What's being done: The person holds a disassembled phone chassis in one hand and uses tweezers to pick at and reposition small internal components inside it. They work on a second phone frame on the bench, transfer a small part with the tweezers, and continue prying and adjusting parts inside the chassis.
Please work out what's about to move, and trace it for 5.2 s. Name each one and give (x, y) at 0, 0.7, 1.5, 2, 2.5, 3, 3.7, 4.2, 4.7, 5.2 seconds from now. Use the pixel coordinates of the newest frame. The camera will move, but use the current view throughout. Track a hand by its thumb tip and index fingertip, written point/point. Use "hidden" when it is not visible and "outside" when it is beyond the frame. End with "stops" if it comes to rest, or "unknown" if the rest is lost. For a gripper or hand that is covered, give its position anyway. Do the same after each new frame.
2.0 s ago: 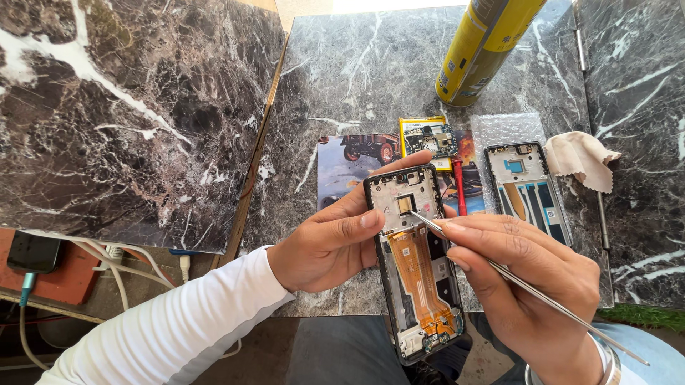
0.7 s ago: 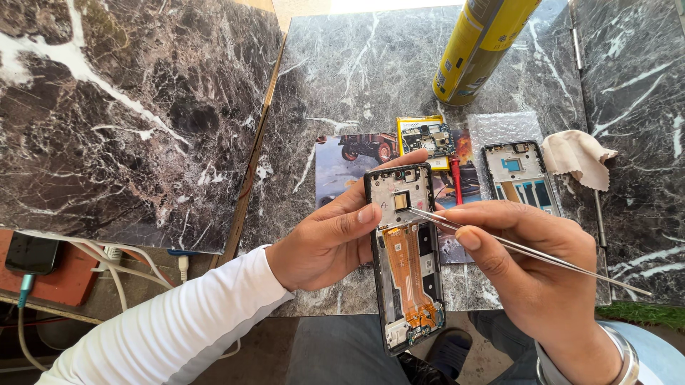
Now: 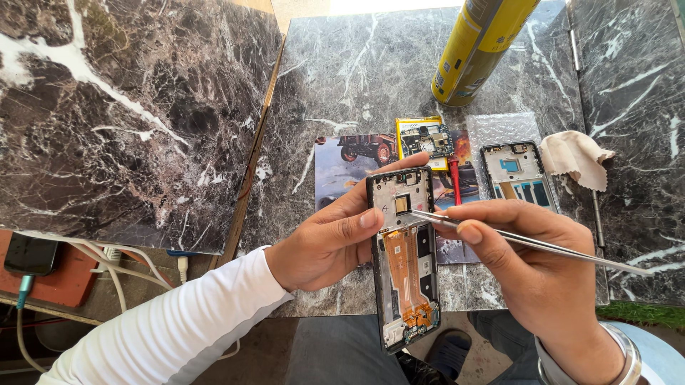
phone chassis with orange flex cable: (405, 258) (405, 260) (406, 259) (394, 260) (391, 261) (384, 242) (360, 206) stops
metal tweezers: (527, 242) (527, 244) (528, 264) (523, 279) (508, 301) (511, 328) (648, 190) (624, 185) (621, 188) (628, 182)
left hand: (377, 208)/(419, 159) (375, 208)/(417, 161) (387, 214)/(424, 169) (385, 200)/(425, 172) (378, 194)/(424, 175) (363, 175)/(417, 169) (370, 177)/(378, 154) (369, 182)/(350, 127) (374, 190)/(336, 118) (373, 193)/(337, 122)
right hand: (469, 227)/(459, 208) (467, 229)/(457, 212) (456, 245)/(453, 223) (452, 249)/(453, 220) (442, 264)/(440, 234) (458, 302)/(453, 264) (578, 172)/(587, 166) (556, 175)/(564, 169) (552, 180)/(560, 174) (557, 171)/(570, 171)

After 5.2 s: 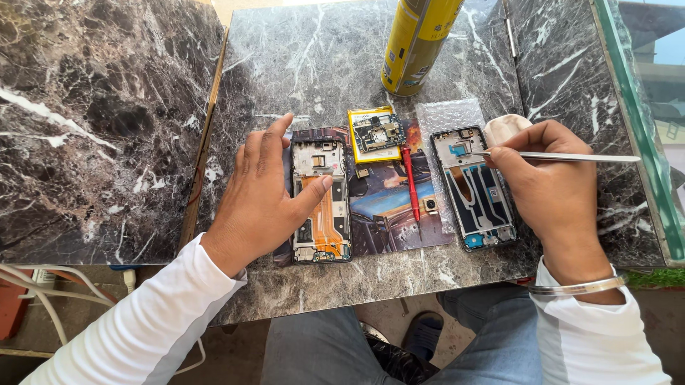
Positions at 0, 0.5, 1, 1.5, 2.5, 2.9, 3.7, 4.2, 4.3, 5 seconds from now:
phone frame with blue adhesive tabs: (473, 187) (473, 187) (473, 187) (473, 187) (478, 182) (412, 196) (361, 233) (360, 251) (360, 252) (358, 258)
metal tweezers: (554, 156) (552, 154) (522, 172) (529, 179) (537, 177) (493, 205) (457, 231) (454, 204) (456, 205) (461, 205)
small blue protective film: (458, 150) (458, 150) (458, 150) (458, 150) (457, 144) (394, 149) (357, 185) (365, 200) (365, 201) (368, 207)
left hand: (326, 183)/(284, 114) (328, 185)/(285, 114) (331, 186)/(312, 130) (332, 192)/(328, 157) (335, 190)/(333, 162) (349, 208)/(352, 155) (354, 238)/(361, 160) (356, 246)/(369, 183) (357, 247)/(370, 183) (358, 253)/(377, 179)
right hand: (495, 150)/(507, 150) (496, 149)/(506, 149) (458, 172)/(468, 171) (459, 162)/(462, 155) (476, 191)/(524, 166) (428, 203)/(462, 177) (402, 215)/(396, 192) (403, 210)/(396, 193) (404, 209)/(395, 193) (410, 209)/(401, 195)

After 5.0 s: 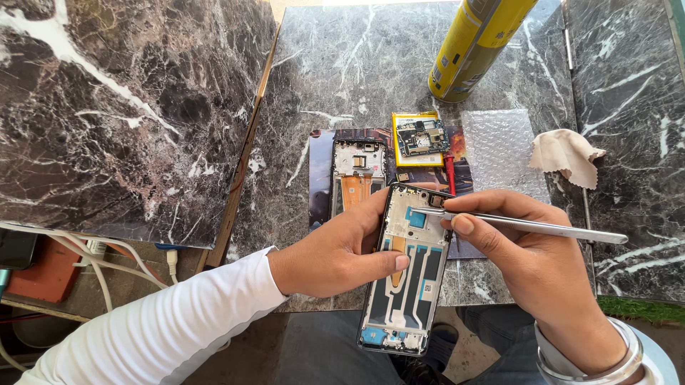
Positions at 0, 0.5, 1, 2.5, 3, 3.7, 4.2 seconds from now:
metal tweezers: (518, 225) (511, 228) (515, 230) (521, 230) (519, 228) (520, 228) (533, 226)
small blue protective film: (415, 217) (420, 230) (419, 226) (419, 229) (422, 228) (422, 233) (420, 222)
left hand: (407, 264)/(430, 190) (408, 273)/(431, 213) (409, 270)/(431, 210) (410, 272)/(432, 202) (412, 272)/(435, 202) (412, 274)/(437, 202) (413, 265)/(432, 194)
right hand: (462, 224)/(451, 208) (459, 231)/(446, 220) (460, 236)/(450, 222) (467, 243)/(459, 229) (470, 244)/(465, 228) (469, 240)/(464, 227) (473, 233)/(480, 216)

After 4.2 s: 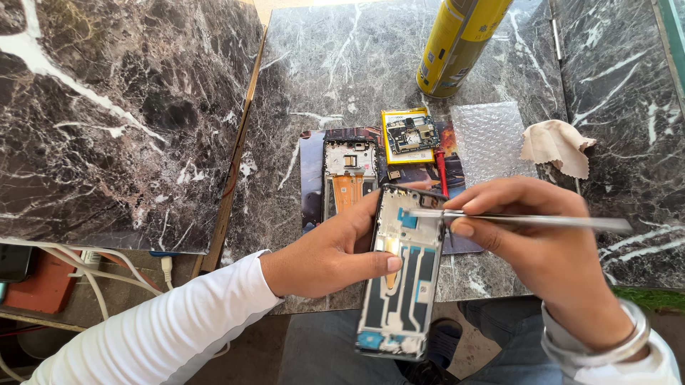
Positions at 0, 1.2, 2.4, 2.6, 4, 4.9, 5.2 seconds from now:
phone frame with blue adhesive tabs: (401, 271) (411, 252) (409, 249) (404, 235) (386, 226) (395, 237) (388, 230)
metal tweezers: (518, 219) (478, 273) (585, 251) (628, 201) (496, 201) (520, 211) (504, 193)
small blue protective film: (408, 219) (402, 200) (495, 155) (540, 171) (538, 151) stops
left hand: (399, 263)/(418, 191) (399, 255)/(409, 188) (394, 250)/(403, 177) (387, 237)/(397, 165) (365, 227)/(378, 154) (372, 238)/(387, 160) (368, 230)/(383, 157)
right hand: (459, 228)/(465, 211) (430, 253)/(428, 237) (522, 195)/(544, 195) (584, 173)/(577, 159) (469, 220)/(476, 205) (477, 225)/(477, 197) (479, 212)/(480, 185)

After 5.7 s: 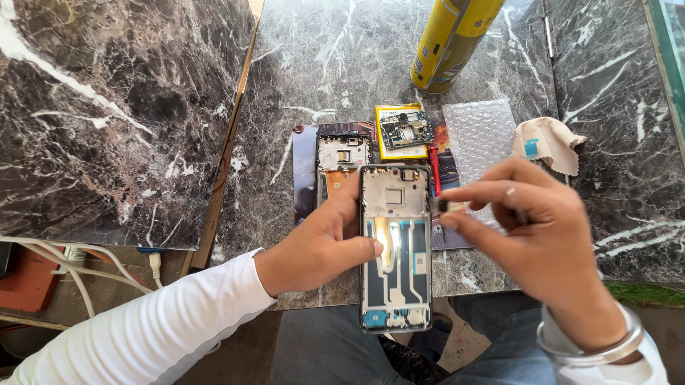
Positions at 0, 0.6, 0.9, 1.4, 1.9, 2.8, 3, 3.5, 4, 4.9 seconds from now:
phone frame with blue adhesive tabs: (395, 247) (399, 259) (400, 258) (400, 259) (375, 219) (313, 172) (317, 175) (361, 210) (366, 215) (379, 222)
metal tweezers: (516, 205) (463, 209) (464, 206) (462, 207) (536, 182) (544, 179) (571, 175) (558, 205) (512, 205) (539, 221)
small phone camera module: (443, 205) (401, 210) (402, 208) (403, 210) (472, 180) (459, 189) stops
left hand: (377, 249)/(394, 171) (380, 262)/(403, 184) (382, 262)/(403, 184) (380, 262)/(402, 186) (356, 224)/(371, 153) (289, 161)/(306, 104) (294, 163)/(311, 107) (342, 196)/(361, 140) (349, 202)/(366, 143) (362, 216)/(376, 154)
right hand: (450, 219)/(451, 191) (412, 225)/(411, 196) (412, 224)/(412, 195) (413, 223)/(412, 196) (478, 194)/(481, 171) (494, 176)/(499, 156) (532, 158)/(512, 155) (502, 190)/(477, 191) (468, 214)/(464, 199) (476, 217)/(482, 192)

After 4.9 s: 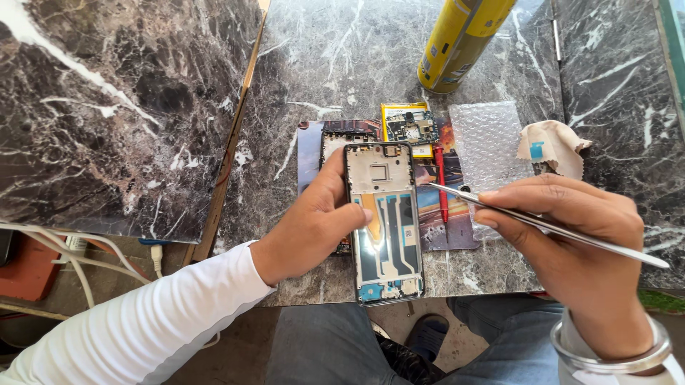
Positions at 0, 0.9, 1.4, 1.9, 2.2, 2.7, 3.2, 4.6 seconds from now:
phone frame with blue adhesive tabs: (383, 221) (394, 237) stops
metal tweezers: (546, 225) (503, 228) (509, 224) (518, 225) (515, 229) (514, 231) (515, 230) (519, 236)
left hand: (367, 214)/(383, 153) (374, 237)/(394, 162) (374, 238)/(396, 162) (376, 235)/(399, 165) (375, 236)/(398, 165) (376, 239)/(394, 160) (375, 240)/(395, 161) (389, 225)/(398, 166)
right hand: (482, 219)/(489, 194) (447, 228)/(448, 208) (453, 224)/(453, 210) (467, 223)/(463, 211) (460, 226)/(459, 212) (453, 229)/(456, 213) (455, 231)/(452, 213) (457, 230)/(458, 215)

